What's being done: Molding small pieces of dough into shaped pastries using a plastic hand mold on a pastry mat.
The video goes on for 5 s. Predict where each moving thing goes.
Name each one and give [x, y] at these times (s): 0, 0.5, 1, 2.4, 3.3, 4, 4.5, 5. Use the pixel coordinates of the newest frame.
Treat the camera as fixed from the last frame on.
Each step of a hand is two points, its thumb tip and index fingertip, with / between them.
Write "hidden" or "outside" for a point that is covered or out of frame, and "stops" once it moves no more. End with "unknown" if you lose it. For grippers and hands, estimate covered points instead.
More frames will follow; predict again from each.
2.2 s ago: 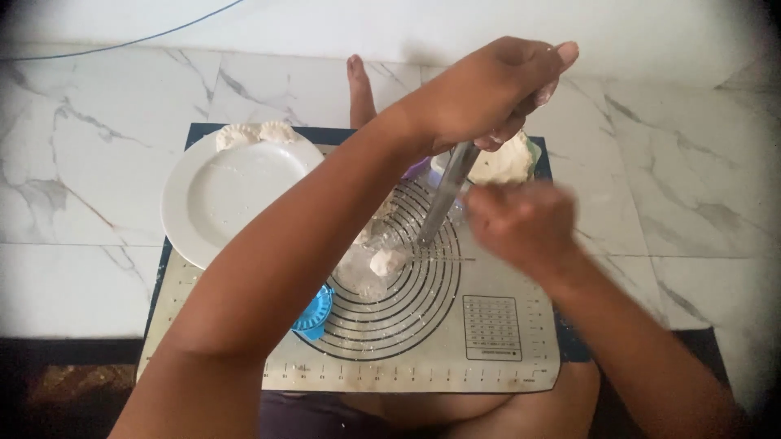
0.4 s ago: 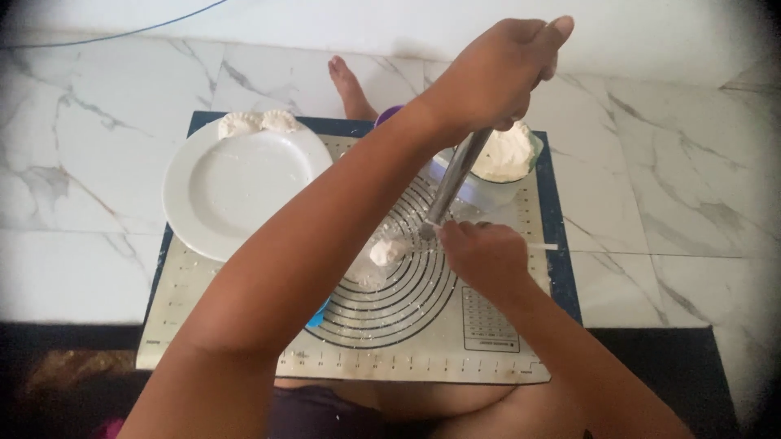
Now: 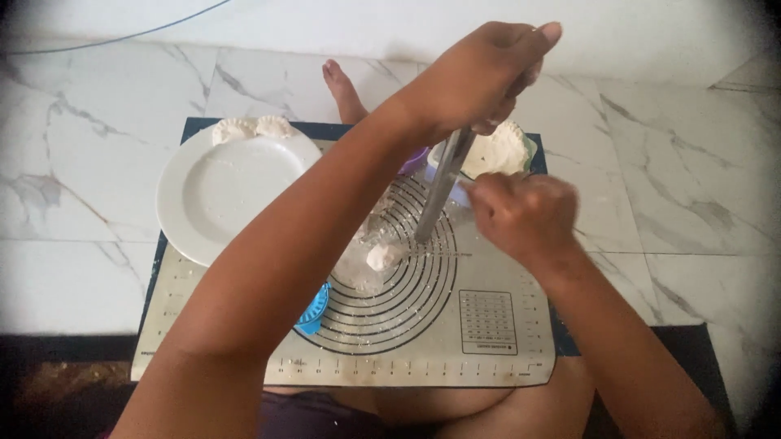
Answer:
thin white plastic scraper: [464, 182] [447, 193] [439, 213] [446, 205] [429, 228] [453, 182] [441, 199] [450, 169]
left hand: [553, 33]/[518, 84] [546, 39]/[508, 90] [545, 52]/[512, 103] [554, 68]/[514, 120] [577, 65]/[523, 115] [550, 37]/[506, 94] [546, 47]/[499, 110] [556, 50]/[503, 103]
right hand: [474, 172]/[493, 197] [452, 189]/[471, 199] [444, 216]/[444, 210] [469, 203]/[466, 199] [448, 232]/[444, 220] [479, 176]/[478, 185] [458, 198]/[452, 195] [473, 156]/[486, 179]

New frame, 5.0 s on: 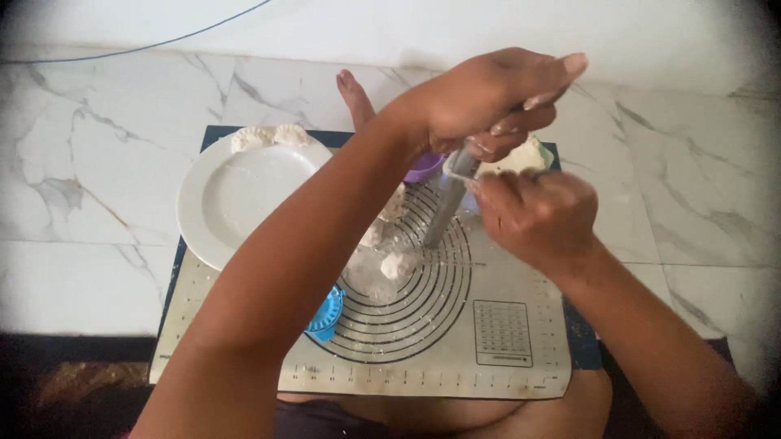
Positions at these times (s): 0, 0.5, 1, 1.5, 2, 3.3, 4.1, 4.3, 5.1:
thin white plastic scraper: [465, 179] [462, 175] [465, 180] [459, 192] [457, 207] [468, 174] [473, 192] [494, 185] [472, 184]
left hand: [575, 67]/[521, 117] [564, 61]/[507, 110] [570, 54]/[502, 111] [578, 62]/[508, 113] [568, 57]/[515, 107] [545, 58]/[500, 118] [537, 82]/[495, 141] [528, 85]/[503, 129] [522, 62]/[519, 114]
right hand: [488, 166]/[501, 189] [482, 161]/[493, 184] [489, 168]/[490, 185] [475, 182]/[481, 194] [471, 203]/[474, 208] [478, 158]/[484, 177] [488, 182]/[491, 182] [495, 192]/[502, 188] [497, 182]/[490, 175]

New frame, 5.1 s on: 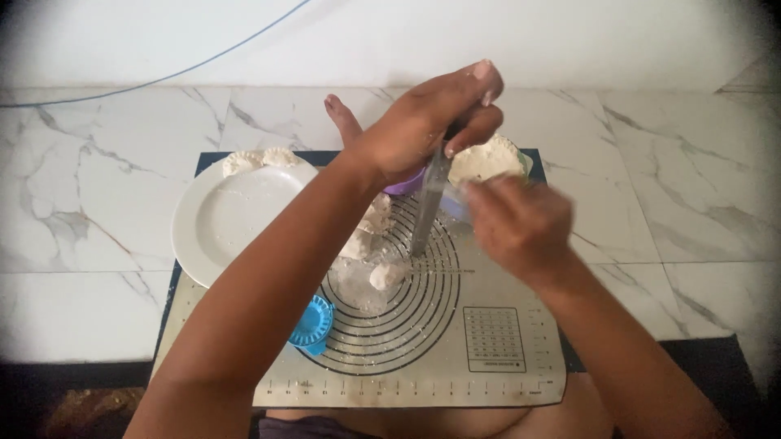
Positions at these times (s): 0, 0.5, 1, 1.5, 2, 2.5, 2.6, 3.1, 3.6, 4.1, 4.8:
metal rolling pin: [433, 189] [426, 192] [427, 191] [429, 193] [431, 191] [431, 203] [438, 204] [441, 203] [440, 207] [437, 198] [439, 199]
thin white plastic scraper: [454, 189] [454, 184] [478, 160] [442, 200] [445, 193] [471, 177] [463, 180] [478, 173] [478, 174] [482, 170] [447, 217]
left hand: [479, 70]/[485, 119] [468, 72]/[481, 111] [477, 76]/[496, 121] [466, 78]/[501, 117] [458, 85]/[471, 140] [450, 151]/[472, 161] [460, 145]/[465, 168] [493, 140]/[488, 155] [484, 123]/[460, 164] [481, 141]/[472, 143] [513, 115]/[433, 163]
right hand: [479, 186]/[470, 179] [474, 176]/[463, 173] [489, 157]/[485, 154] [463, 194]/[456, 193] [468, 182]/[465, 185] [496, 171]/[486, 170] [478, 180]/[482, 180] [496, 169]/[500, 175] [502, 169]/[500, 175] [501, 166]/[499, 168] [470, 213]/[463, 208]

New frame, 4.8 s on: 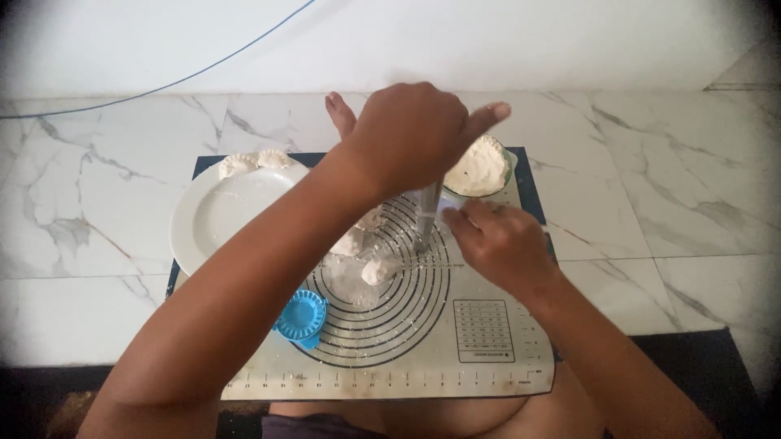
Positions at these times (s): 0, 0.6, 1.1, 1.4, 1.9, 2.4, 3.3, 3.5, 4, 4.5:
metal rolling pin: [431, 198] [431, 194] [429, 193] [430, 195] [421, 188] [415, 187] [422, 194] [427, 190] stops
thin white plastic scraper: [442, 216] [460, 224] [449, 185] [454, 175] [443, 186] [436, 209] [451, 185] [433, 231] stops
left hand: [500, 114]/[425, 163] [474, 139]/[434, 151] [465, 122]/[442, 142] [472, 123]/[444, 145] [453, 117]/[435, 133] [443, 112]/[421, 136] [467, 119]/[464, 124] [462, 119]/[443, 136] [462, 110]/[429, 135] [470, 109]/[431, 139]
right hand: [464, 212]/[457, 207] [478, 225]/[479, 217] [470, 164]/[483, 179] [481, 147]/[486, 176] [463, 169]/[478, 192] [449, 200]/[463, 210] [466, 169]/[480, 186] [454, 223]/[457, 230] [450, 219]/[452, 225] [447, 222]/[452, 230]

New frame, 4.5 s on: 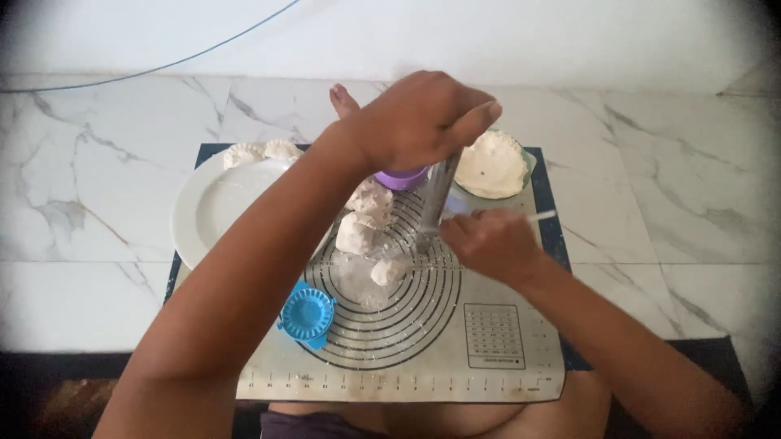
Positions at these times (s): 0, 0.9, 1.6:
thin white plastic scraper: [434, 229] [427, 246] [453, 192]
left hand: [489, 108]/[445, 137] [475, 98]/[445, 134] [478, 94]/[440, 126]
right hand: [454, 221]/[459, 229] [435, 243]/[438, 235] [475, 181]/[486, 203]

